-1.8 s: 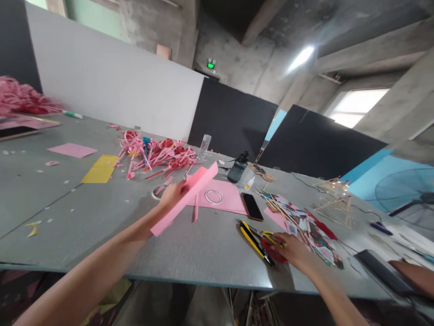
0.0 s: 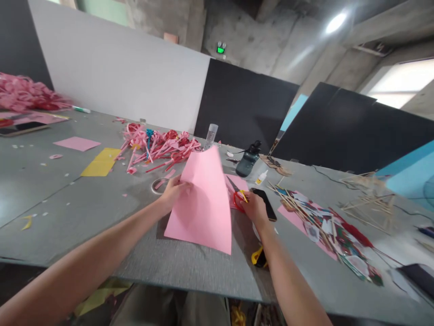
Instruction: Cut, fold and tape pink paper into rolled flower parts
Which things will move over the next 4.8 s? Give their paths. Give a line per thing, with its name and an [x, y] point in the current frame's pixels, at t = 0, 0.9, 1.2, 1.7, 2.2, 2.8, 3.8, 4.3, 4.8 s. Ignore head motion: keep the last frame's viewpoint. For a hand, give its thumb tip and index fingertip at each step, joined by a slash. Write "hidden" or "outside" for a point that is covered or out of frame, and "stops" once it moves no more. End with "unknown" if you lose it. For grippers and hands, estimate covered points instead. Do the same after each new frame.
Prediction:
pink paper sheet: [202, 201] [195, 204] [199, 210] [206, 207] [211, 201] [204, 206] [203, 216] [208, 218] [207, 213]
left hand: [193, 185]/[190, 182] [189, 190]/[192, 187] [193, 192]/[196, 187] [194, 191]/[195, 179] [193, 193]/[199, 181] [186, 186]/[184, 184] [190, 189]/[191, 189] [198, 196]/[193, 192] [199, 195]/[198, 180]
right hand: [242, 200]/[239, 196] [231, 193]/[218, 193] [221, 203]/[214, 189] [223, 202]/[219, 190] [228, 198]/[227, 195] [236, 197]/[236, 198] [222, 206]/[221, 198] [222, 207]/[222, 196] [225, 203]/[227, 194]

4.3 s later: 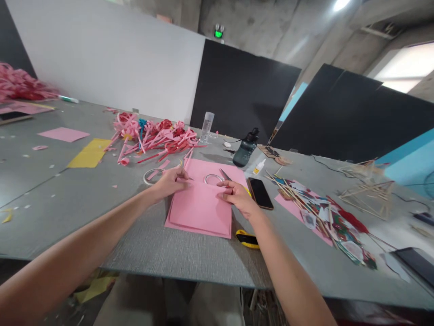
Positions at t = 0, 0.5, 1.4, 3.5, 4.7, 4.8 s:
pink paper sheet: [202, 207] [202, 203] [204, 193] [203, 202] [208, 205] [208, 205]
left hand: [192, 185]/[187, 181] [192, 184]/[192, 170] [197, 181]/[192, 171] [193, 175]/[190, 176] [195, 175]/[193, 182] [195, 173]/[191, 183]
right hand: [217, 196]/[218, 185] [220, 192]/[223, 183] [221, 186]/[224, 176] unknown

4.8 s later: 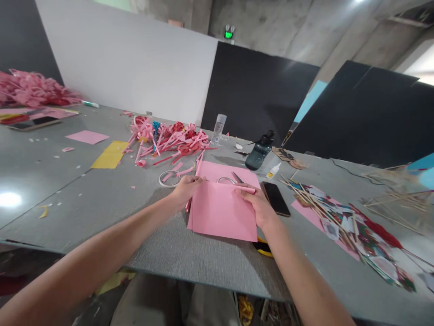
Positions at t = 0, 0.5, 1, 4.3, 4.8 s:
pink paper sheet: [223, 210] [224, 209] [225, 249] [216, 200] [218, 198]
left hand: [211, 178]/[206, 186] [207, 175]/[200, 186] [219, 193]/[204, 201] unknown
right hand: [237, 191]/[237, 186] [237, 191]/[237, 186] [229, 197]/[228, 203] [246, 184]/[245, 191] [246, 184]/[244, 190]

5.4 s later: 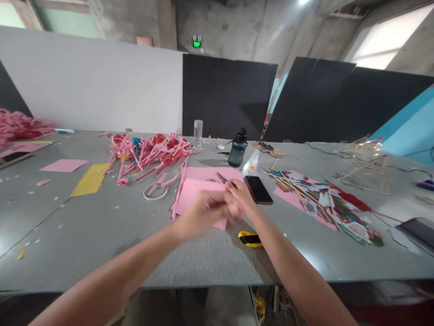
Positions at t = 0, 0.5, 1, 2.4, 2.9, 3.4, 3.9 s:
pink paper sheet: [197, 197] [211, 201] [210, 201] [204, 223] [206, 223] [207, 224] [207, 219]
left hand: [237, 212]/[235, 221] [204, 190]/[204, 194] [204, 192]/[209, 179] [205, 196]/[210, 193] [204, 195]/[203, 199] [204, 198]/[203, 204] [198, 190]/[196, 196]
right hand: [226, 182]/[227, 188] [226, 180]/[229, 186] [226, 180]/[226, 184] [212, 196]/[214, 199] [211, 195]/[216, 198] [212, 197]/[214, 199] [214, 193]/[216, 196]

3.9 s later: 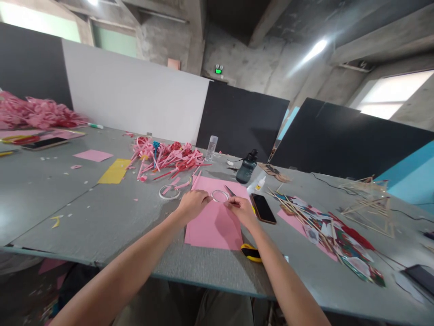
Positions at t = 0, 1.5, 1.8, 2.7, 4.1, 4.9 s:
left hand: [210, 197]/[206, 203] [204, 189]/[200, 197] [202, 187]/[198, 196] [204, 189]/[199, 197] [208, 196]/[207, 201] [208, 195]/[208, 199]

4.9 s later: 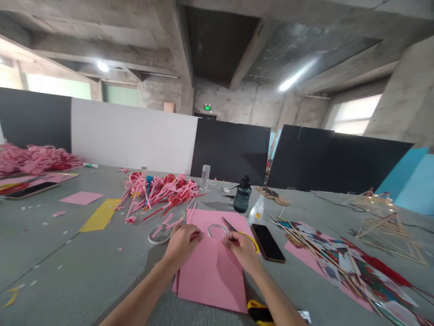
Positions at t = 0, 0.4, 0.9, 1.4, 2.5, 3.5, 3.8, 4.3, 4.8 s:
pink paper sheet: [212, 272] [212, 273] [210, 272] [210, 276] [207, 282] [208, 283] [206, 283] [208, 275] [211, 266]
left hand: [201, 233]/[201, 239] [201, 234]/[202, 239] [200, 235]/[202, 240] [201, 236]/[202, 243] [207, 239]/[206, 245] [206, 239]/[207, 248] [206, 242]/[205, 251] [200, 240]/[202, 247] [197, 236]/[195, 246]
right hand: [223, 239]/[225, 245] [222, 240]/[225, 245] [224, 239]/[225, 246] [223, 240]/[224, 247] [218, 241]/[228, 253] [226, 238]/[230, 248] [224, 237]/[230, 249] [224, 236]/[236, 249] unknown

